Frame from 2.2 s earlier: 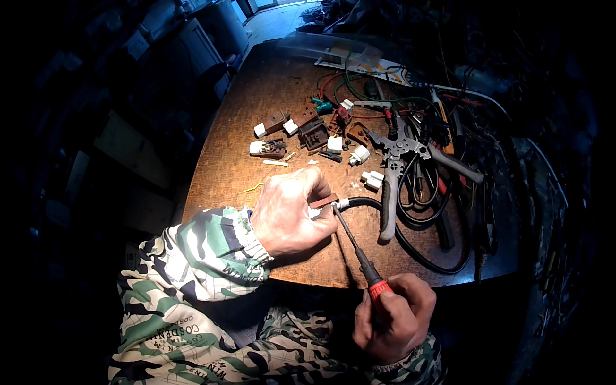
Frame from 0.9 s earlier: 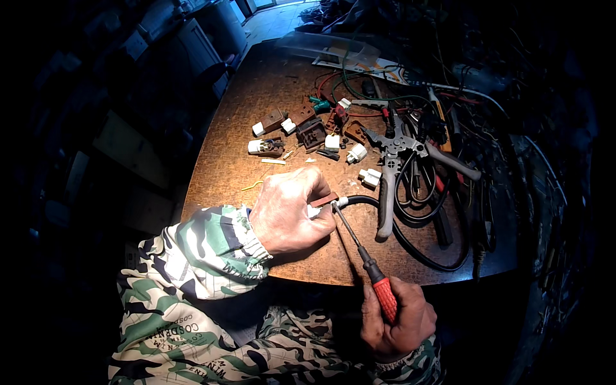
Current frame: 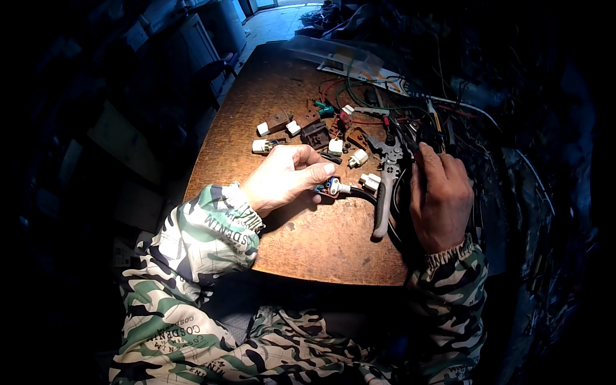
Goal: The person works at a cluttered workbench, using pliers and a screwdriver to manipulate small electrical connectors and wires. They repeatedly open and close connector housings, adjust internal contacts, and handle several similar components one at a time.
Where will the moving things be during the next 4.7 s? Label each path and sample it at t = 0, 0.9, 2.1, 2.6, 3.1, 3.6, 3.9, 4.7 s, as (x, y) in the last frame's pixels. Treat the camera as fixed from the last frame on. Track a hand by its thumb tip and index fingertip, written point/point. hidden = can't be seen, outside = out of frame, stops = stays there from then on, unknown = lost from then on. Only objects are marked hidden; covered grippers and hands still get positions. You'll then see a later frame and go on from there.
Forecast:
brown and white connector on black cable: (327, 188) (323, 182) (325, 203) (319, 179) (327, 166) (327, 165) (315, 168) (327, 196)
dark connector half with white tip: (334, 150) (334, 150) (333, 151) (326, 161) stops
left hand: (333, 166)/(325, 176) (323, 169)/(323, 170) (335, 215)/(336, 189) (334, 186)/(336, 176) (322, 140)/(336, 172) (319, 141)/(337, 172) (332, 159)/(339, 182) (329, 192)/(313, 177)
right hand: (419, 169)/(424, 146) (368, 158)/(357, 145) (358, 143)/(354, 133) (346, 203)/(347, 162) (352, 179)/(348, 166) (349, 178)/(346, 164) (342, 190)/(341, 174) (369, 170)/(375, 163)

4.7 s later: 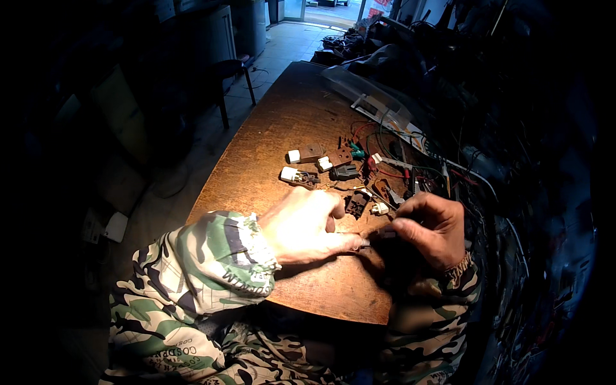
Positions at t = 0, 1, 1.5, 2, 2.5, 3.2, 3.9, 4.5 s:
brown and white connector on black cable: (358, 243) (346, 248) (346, 248) (346, 248) (346, 248) (346, 248) (346, 248) (342, 243)
brown connector cover with hole: hidden hidden (347, 165) (362, 169) (363, 153) (383, 186) (392, 189) (367, 228)
left hand: (349, 235)/(330, 215) (357, 178)/(337, 161) (354, 179)/(348, 160) (357, 176)/(351, 159) (354, 141)/(357, 160) (382, 170)/(379, 189) (382, 176)/(371, 182) (327, 260)/(332, 228)
right hand: (395, 223)/(398, 216) (442, 173)/(439, 173) (437, 174)/(434, 174) (432, 175)/(430, 176) (426, 178)/(424, 178) (389, 198)/(395, 170) (390, 203)/(398, 177) (374, 242)/(373, 217)

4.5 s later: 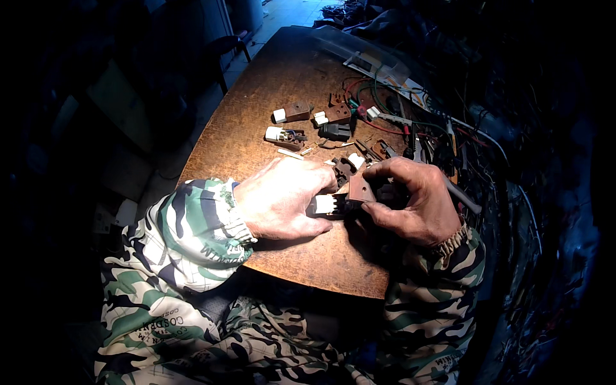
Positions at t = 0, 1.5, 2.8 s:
brown and white connector on black cable: (332, 204) (332, 194) (337, 186)
brown connector cover with hole: (361, 189) (345, 192) (362, 177)
left hand: (320, 225)/(325, 190) (329, 203)/(332, 188) (342, 200)/(339, 182)
right hand: (369, 204)/(368, 176) (360, 208)/(360, 181) (373, 186)/(362, 171)

